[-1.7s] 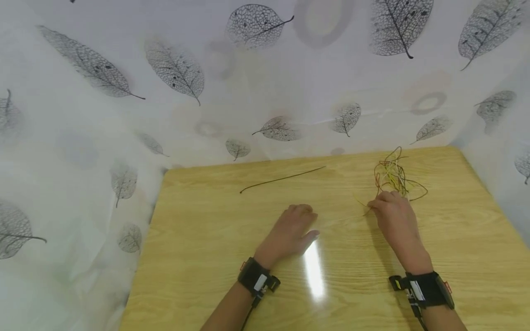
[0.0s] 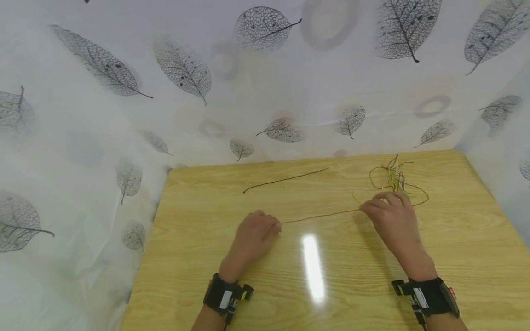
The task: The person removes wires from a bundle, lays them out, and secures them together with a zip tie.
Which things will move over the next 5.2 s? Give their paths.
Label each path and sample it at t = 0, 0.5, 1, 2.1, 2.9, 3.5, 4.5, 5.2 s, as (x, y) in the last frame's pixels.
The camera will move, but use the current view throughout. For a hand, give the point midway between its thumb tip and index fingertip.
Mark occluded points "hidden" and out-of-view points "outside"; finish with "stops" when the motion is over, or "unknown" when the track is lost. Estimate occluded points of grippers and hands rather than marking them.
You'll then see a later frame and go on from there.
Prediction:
red wire: (341, 212) (331, 211) (324, 207) (313, 208) (308, 220) (309, 242) (295, 243) (290, 238)
tangled bundle of wires: (396, 180) (378, 184) (387, 187) (399, 190) stops
left hand: (278, 228) (253, 227) (238, 223) (205, 225) (191, 233) (201, 251) (209, 246) (217, 236)
right hand: (367, 210) (373, 205) (387, 199) (410, 195) (418, 209) (417, 245) (404, 249) (394, 246)

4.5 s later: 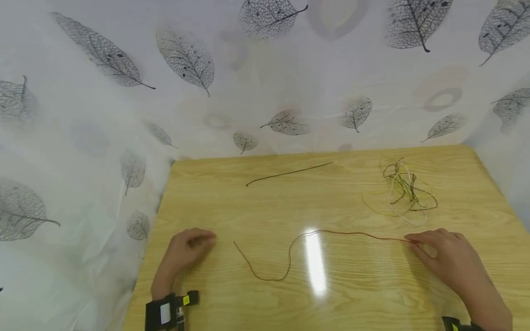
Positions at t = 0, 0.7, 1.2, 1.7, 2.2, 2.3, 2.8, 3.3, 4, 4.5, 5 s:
yellow wire: (388, 215) (388, 215) (369, 207) (378, 210) (367, 215) (361, 213) (334, 212) (341, 211) (321, 204) (302, 208) (293, 200)
tangled bundle of wires: (406, 188) (406, 188) (406, 188) (406, 188) (406, 187) (403, 186) (393, 189) (390, 182) (391, 178) (392, 181) (396, 188)
left hand: (212, 239) (220, 229) (231, 222) (246, 218) (280, 216) (290, 215) (323, 212) (306, 212) (247, 212) (219, 218) (228, 225)
right hand: (409, 245) (399, 242) (379, 214) (384, 216) (371, 214) (367, 212) (338, 217) (352, 211) (376, 202) (389, 203) (331, 215)

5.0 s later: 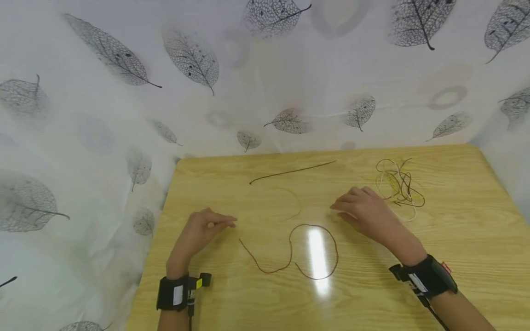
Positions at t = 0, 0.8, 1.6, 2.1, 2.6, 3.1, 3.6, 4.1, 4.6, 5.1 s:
yellow wire: (296, 198) (281, 220) (286, 226) (288, 220) (294, 218) (294, 218) (293, 217) (294, 230) (293, 218) (295, 210)
left hand: (232, 222) (229, 225) (233, 235) (237, 236) (240, 239) (251, 239) (251, 249) (233, 235) (238, 235) (243, 237)
right hand: (334, 213) (330, 221) (340, 232) (334, 236) (326, 244) (325, 264) (339, 260) (364, 235) (357, 233) (346, 240)

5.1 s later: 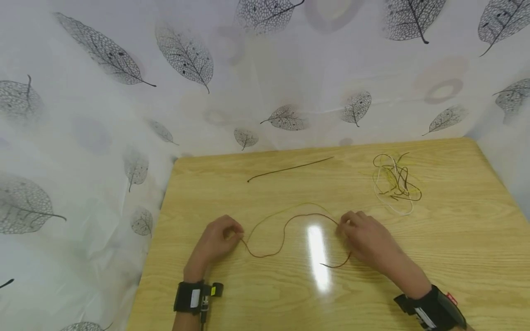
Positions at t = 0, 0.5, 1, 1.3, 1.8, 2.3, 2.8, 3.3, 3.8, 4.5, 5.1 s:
yellow wire: hidden hidden (392, 174) (384, 185) (377, 180) (436, 157) (381, 157) (364, 173) (362, 174) (337, 179) (321, 180)
tangled bundle of wires: (395, 180) (395, 180) (394, 170) (390, 173) (384, 191) (403, 181) (394, 183) (382, 187) (388, 186) (393, 185) (396, 187)
left hand: (242, 235) (244, 234) (241, 220) (256, 212) (278, 207) (277, 205) (314, 175) (332, 175) (298, 181) (245, 190) (220, 192)
right hand: (343, 236) (337, 238) (386, 194) (378, 196) (393, 168) (451, 132) (391, 153) (372, 166) (385, 170) (404, 171) (423, 167)

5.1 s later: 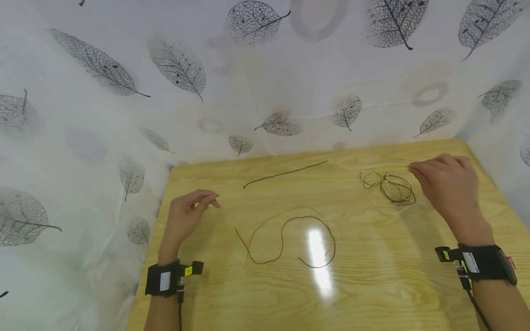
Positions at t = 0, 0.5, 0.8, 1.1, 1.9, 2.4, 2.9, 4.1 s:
yellow wire: (315, 183) (309, 195) (302, 211) (302, 221) (292, 228) (288, 227) (280, 240) (280, 240)
left hand: (215, 198) (203, 212) (199, 224) (203, 232) (214, 237) (216, 238) (217, 236) (219, 213)
right hand: (412, 167) (411, 181) (403, 201) (403, 211) (372, 233) (363, 247) (359, 246) (385, 206)

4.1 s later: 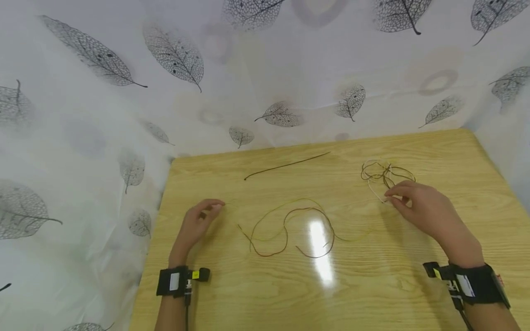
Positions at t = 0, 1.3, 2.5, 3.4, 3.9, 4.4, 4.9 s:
brown wire: (396, 172) (378, 177) (382, 164) (411, 151) (378, 159) (353, 168) (334, 183)
tangled bundle of wires: (388, 177) (381, 180) (383, 186) (415, 162) (422, 156) (430, 169) (422, 170)
left hand: (220, 207) (276, 193) (355, 170) (320, 165) (291, 176) (265, 182) (247, 197)
right hand: (389, 199) (379, 172) (379, 157) (425, 144) (431, 146) (439, 151) (421, 168)

